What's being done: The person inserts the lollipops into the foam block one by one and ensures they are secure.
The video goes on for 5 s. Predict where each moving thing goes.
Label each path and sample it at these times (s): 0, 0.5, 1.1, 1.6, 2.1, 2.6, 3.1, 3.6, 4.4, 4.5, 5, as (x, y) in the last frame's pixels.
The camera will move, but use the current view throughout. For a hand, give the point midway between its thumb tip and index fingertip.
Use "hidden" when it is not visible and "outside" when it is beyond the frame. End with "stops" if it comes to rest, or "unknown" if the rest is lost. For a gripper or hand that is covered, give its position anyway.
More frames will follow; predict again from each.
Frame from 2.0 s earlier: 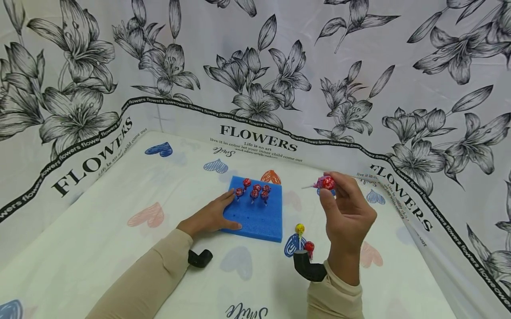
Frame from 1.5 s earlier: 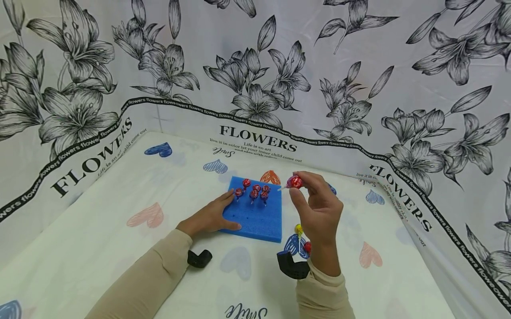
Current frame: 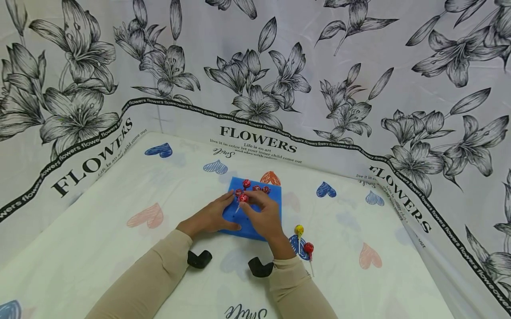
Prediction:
red and pink wrapped lollipop: (243, 198) (239, 202) (238, 205) stops
yellow wrapped lollipop: (299, 230) (299, 230) (299, 230) (299, 230) (299, 230) (299, 230) (299, 230) (299, 230) (308, 214) (313, 208) (324, 195)
right hand: (236, 199) (232, 202) (229, 206) (230, 206) (254, 191) (299, 190) (299, 209) (295, 220) (305, 209) (307, 205) (318, 193)

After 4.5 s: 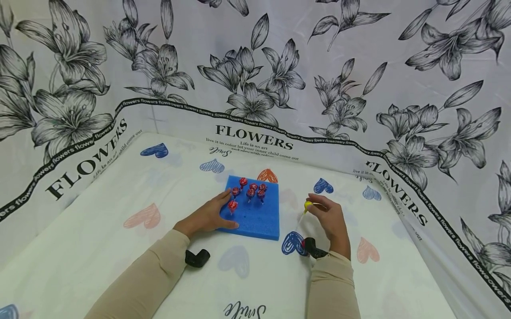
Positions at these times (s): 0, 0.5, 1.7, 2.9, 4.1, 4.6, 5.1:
yellow wrapped lollipop: (308, 205) (318, 191) (356, 182) (315, 183) (263, 190) (254, 197) (249, 203)
right hand: (304, 202) (314, 189) (354, 182) (312, 182) (256, 188) (246, 196) (241, 203)

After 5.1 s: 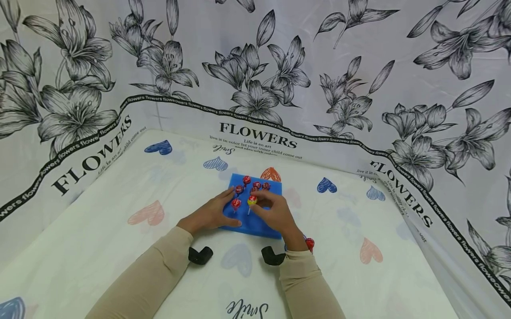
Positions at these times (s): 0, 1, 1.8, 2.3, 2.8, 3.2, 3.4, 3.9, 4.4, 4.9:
red wrapped lollipop: (310, 243) (310, 243) (310, 243) (310, 243) (310, 243) (310, 243) (312, 244) (314, 230) (315, 221) (337, 198)
right hand: (244, 201) (245, 205) (286, 204) (317, 216) (308, 230) (303, 233) (302, 235) (307, 226) (309, 219) (331, 196)

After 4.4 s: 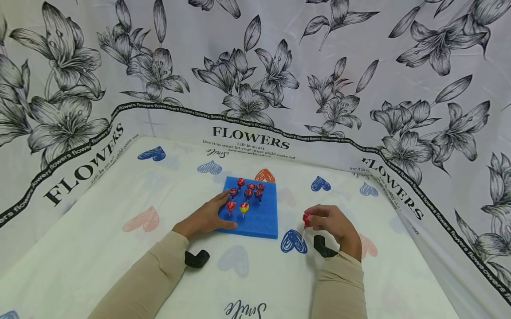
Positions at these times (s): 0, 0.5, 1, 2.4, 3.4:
red wrapped lollipop: (307, 219) (326, 195) (340, 185) (273, 188) (261, 203)
right hand: (303, 218) (322, 194) (338, 187) (269, 188) (255, 203)

